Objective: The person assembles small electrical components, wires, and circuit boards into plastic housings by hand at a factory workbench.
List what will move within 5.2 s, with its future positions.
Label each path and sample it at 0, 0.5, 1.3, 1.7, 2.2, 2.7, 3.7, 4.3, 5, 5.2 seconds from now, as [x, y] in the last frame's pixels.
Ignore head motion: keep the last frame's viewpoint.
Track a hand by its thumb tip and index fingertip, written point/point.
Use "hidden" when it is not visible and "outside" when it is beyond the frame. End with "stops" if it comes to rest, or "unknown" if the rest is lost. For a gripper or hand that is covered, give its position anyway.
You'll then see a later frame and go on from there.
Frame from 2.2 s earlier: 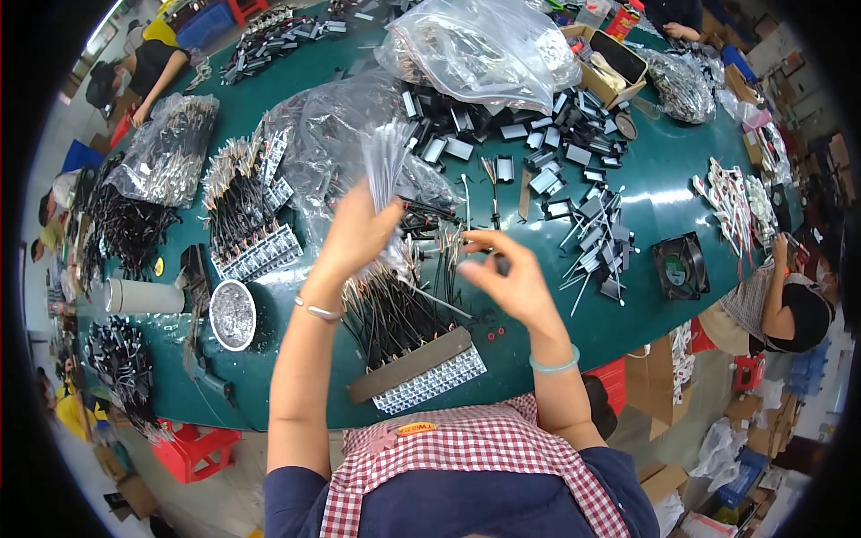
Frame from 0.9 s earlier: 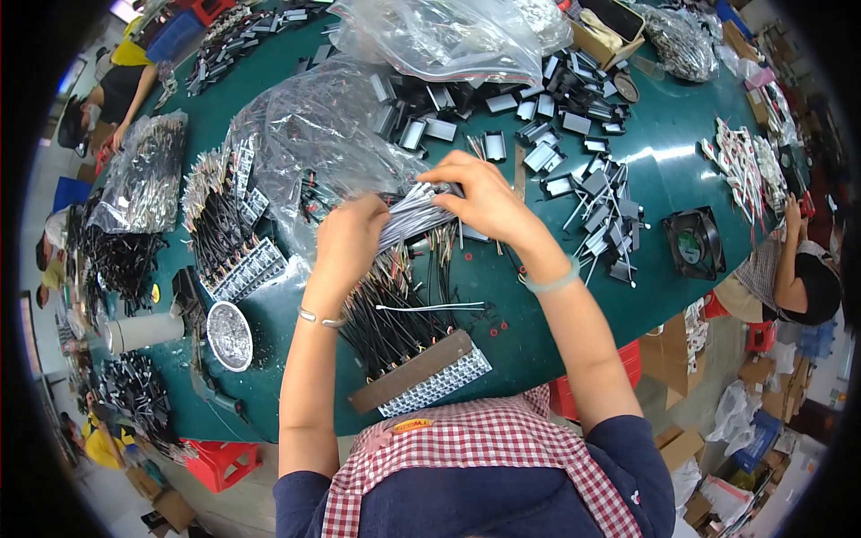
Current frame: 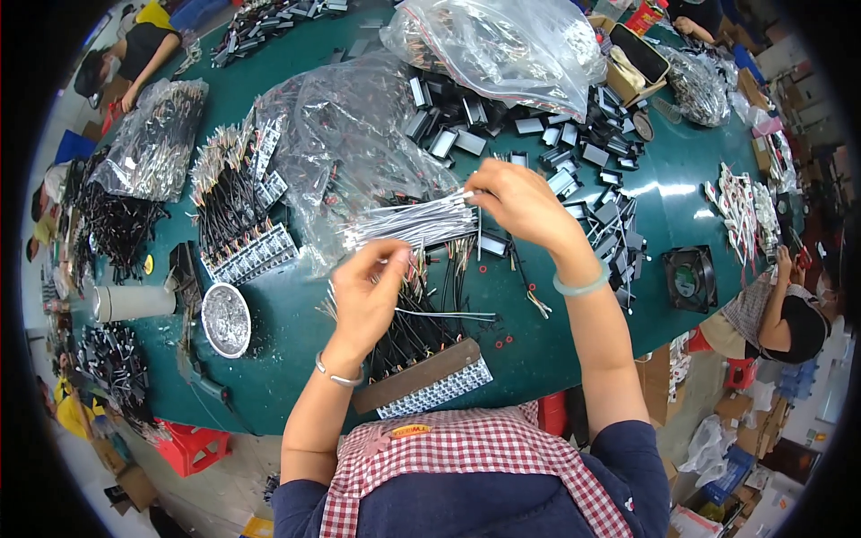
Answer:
black plastic housing: hidden [521, 261] [509, 263] [516, 271] [519, 273] [521, 278] [508, 290] [501, 277] [612, 245] hidden
white wire with connector: hidden [420, 196] [494, 283] [494, 272] [494, 277] [493, 279] [499, 282] [500, 277] [604, 245] hidden
white wire with connector: [444, 315] [444, 315] [444, 315] [444, 315] [444, 315] [444, 315] [444, 315] [444, 315] [479, 311] [451, 309]
left hand: [403, 255]/[407, 252] [405, 232]/[401, 224] [482, 289]/[483, 275] [478, 287]/[483, 274] [479, 289]/[480, 285] [480, 286]/[477, 297] [494, 293]/[490, 300] [490, 296]/[480, 287] [476, 316]/[474, 301] [471, 318]/[467, 309]
right hand: [476, 201]/[473, 192] [493, 256]/[494, 232] [526, 250]/[517, 226] [531, 255]/[524, 230] [534, 258]/[529, 229] [536, 262]/[530, 233] [528, 271]/[520, 245] [496, 288]/[499, 283] [607, 250]/[614, 246] [573, 252]/[582, 240]

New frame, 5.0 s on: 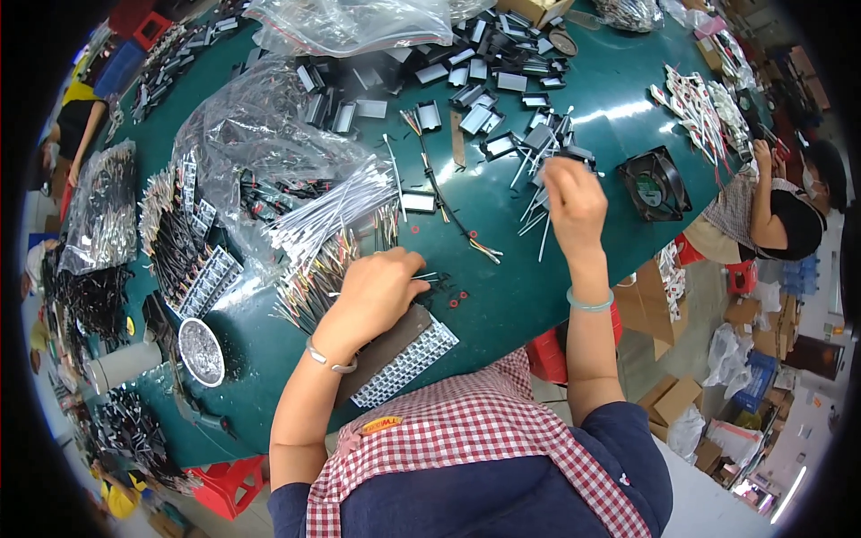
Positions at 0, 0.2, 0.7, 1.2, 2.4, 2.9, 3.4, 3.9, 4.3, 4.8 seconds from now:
black plastic housing: hidden hidden hidden [402, 114] [423, 192] [422, 215] [413, 210] [562, 162] hidden hidden
black plastic housing: [475, 120] [475, 120] [475, 120] [475, 120] [475, 120] [475, 120] [475, 120] [475, 120] [475, 120] [442, 130]
white wire with connector: [422, 276] [396, 281] [350, 240] [341, 232] [380, 212] [389, 231] [408, 218] [570, 158] hidden hidden
left hand: [421, 282]/[416, 266] [419, 285]/[413, 277] [352, 252]/[355, 245] [343, 239]/[345, 233] [377, 222]/[375, 214] [387, 234]/[389, 230] [412, 241]/[400, 232] [366, 207]/[354, 196] [339, 196]/[336, 197] [316, 198]/[317, 192]
right hand: [546, 177]/[551, 170] [509, 188]/[514, 173] [403, 133]/[400, 121] [403, 137]/[405, 115] [438, 204]/[411, 171] [424, 242]/[415, 185] [414, 227]/[418, 223] [601, 161]/[604, 157] [496, 162]/[500, 146] [441, 141]/[439, 123]

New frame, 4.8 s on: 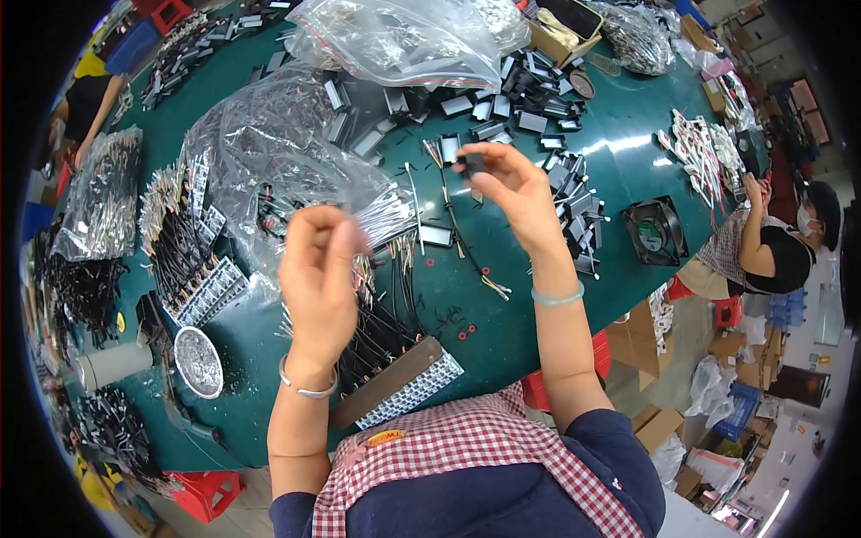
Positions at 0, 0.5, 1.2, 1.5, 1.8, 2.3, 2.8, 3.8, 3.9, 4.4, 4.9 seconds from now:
black plastic housing: [470, 165] [470, 222] [470, 265] [466, 271] [460, 280] [437, 236] [592, 230] hidden hidden hidden hidden
black plastic housing: [516, 186] [516, 186] [516, 186] [516, 186] [516, 186] [516, 186] [516, 186] [510, 184] [500, 194] [465, 274] [458, 287]
white wire with connector: [344, 226] [430, 242] [452, 259] [450, 264] [451, 271] [434, 237] [620, 225] hidden hidden hidden hidden
white wire with connector: hidden hidden hidden hidden hidden hidden hidden [413, 239] [457, 244] [441, 271] [436, 279]
left hand: [349, 224]/[349, 218] [425, 251]/[426, 241] [444, 268]/[451, 256] [435, 274]/[442, 263] [443, 280]/[436, 267] [430, 262]/[421, 259] [406, 256]/[398, 246] [431, 240]/[433, 223] [405, 255]/[395, 249] [428, 289]/[436, 272] [433, 293]/[425, 281]
right hand: [469, 177]/[467, 158] [514, 201]/[458, 194] [491, 220]/[443, 262] [478, 222]/[452, 274] [459, 222]/[456, 277] [436, 252]/[441, 244] [653, 234]/[657, 234] [514, 199]/[507, 175] [503, 218]/[502, 181] [468, 296]/[459, 250] [467, 305]/[448, 272]

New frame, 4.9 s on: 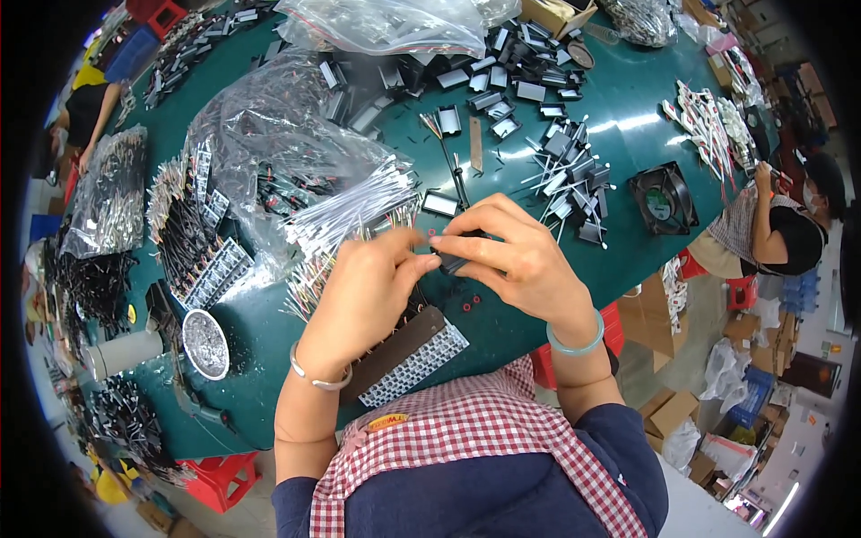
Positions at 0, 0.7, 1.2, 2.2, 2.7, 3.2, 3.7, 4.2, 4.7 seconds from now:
black plastic housing: [457, 256] [451, 254] [596, 167] hidden hidden hidden hidden hidden hidden
black plastic housing: [504, 128] [504, 128] [504, 128] [464, 160] [453, 181] [461, 178] [460, 200] [580, 197] hidden
white wire with connector: [433, 246] [484, 231] [578, 186] hidden hidden hidden hidden hidden hidden
white wire with connector: hidden hidden hidden [410, 221] [434, 203] [435, 208] [457, 218] [577, 186] hidden
left hand: [431, 260]/[422, 249] [433, 257]/[423, 251] [391, 203]/[386, 195] [393, 191]/[398, 197] [431, 214]/[430, 201] [432, 222]/[428, 215] [449, 231]/[445, 224] [376, 205]/[373, 194] [382, 210]/[378, 206]
right hand: [466, 272]/[443, 237] [549, 203]/[545, 204] [574, 185]/[579, 180] [472, 175]/[473, 168] [460, 208]/[462, 193] [460, 216]/[460, 204] [468, 211]/[466, 207] [602, 176]/[600, 171] [472, 211]/[481, 195]

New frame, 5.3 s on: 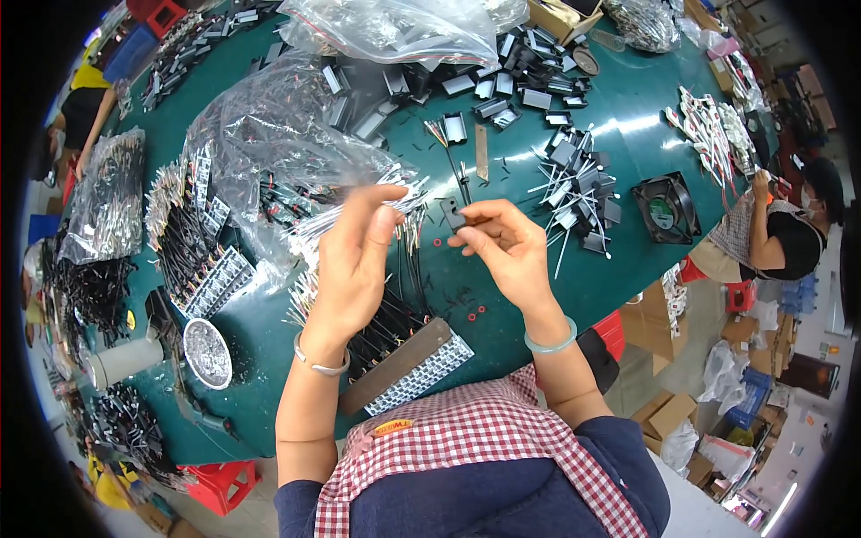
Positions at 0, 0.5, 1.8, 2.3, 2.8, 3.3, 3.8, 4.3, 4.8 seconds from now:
black plastic housing: [456, 219] [467, 205] [483, 223] [641, 149] hidden hidden hidden hidden hidden
black plastic housing: [557, 118] [557, 118] [557, 118] [557, 118] [555, 119] [510, 131] [470, 187] [453, 193] [435, 211]
white wire with connector: [408, 199] [451, 224] [467, 233] [601, 151] hidden hidden hidden hidden hidden
left hand: [395, 212]/[399, 200] [433, 240]/[438, 221] [453, 246]/[442, 242] [387, 215]/[380, 209] [383, 215]/[377, 214] [374, 207]/[367, 202] [330, 199]/[331, 186] [354, 234]/[345, 234] [419, 255]/[414, 245]
right hand: [460, 234]/[460, 225] [464, 234]/[466, 218] [480, 231]/[483, 230] [605, 163]/[610, 161] [551, 121]/[563, 118] [513, 155]/[519, 150] [478, 205]/[478, 196] [460, 219]/[462, 209] [444, 240]/[445, 230]

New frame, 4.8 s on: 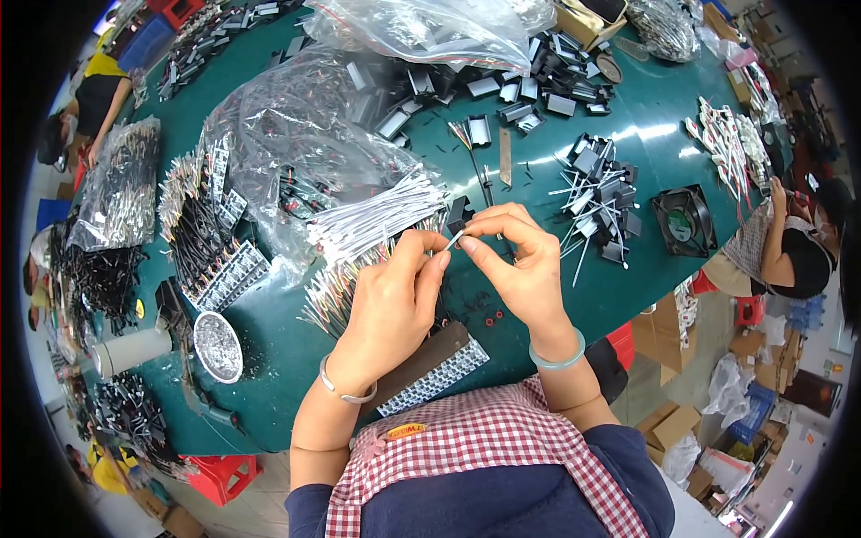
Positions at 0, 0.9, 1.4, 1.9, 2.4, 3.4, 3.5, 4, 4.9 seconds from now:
black plastic housing: [460, 215] [478, 221] [459, 232] [570, 216] hidden hidden hidden hidden hidden
black plastic housing: [515, 113] [515, 113] [515, 113] [515, 113] [515, 113] [492, 173] [490, 177] [488, 180] [470, 190]
white wire with connector: [452, 241] [455, 246] [455, 243] [582, 193] hidden hidden hidden hidden hidden
left hand: [443, 260]/[438, 249] [447, 263]/[439, 258] [450, 255]/[444, 251] [455, 252]/[451, 238] [381, 222]/[374, 219] [385, 208]/[383, 203] [384, 209]/[381, 204] [380, 211]/[382, 202] [411, 233]/[405, 232]
right hand: [468, 245]/[469, 235] [482, 253]/[484, 244] [467, 261]/[467, 251] [631, 185]/[626, 177] [568, 170]/[575, 164] [500, 184]/[499, 176] [500, 188]/[497, 180] [494, 193]/[493, 186] [475, 207]/[473, 202]

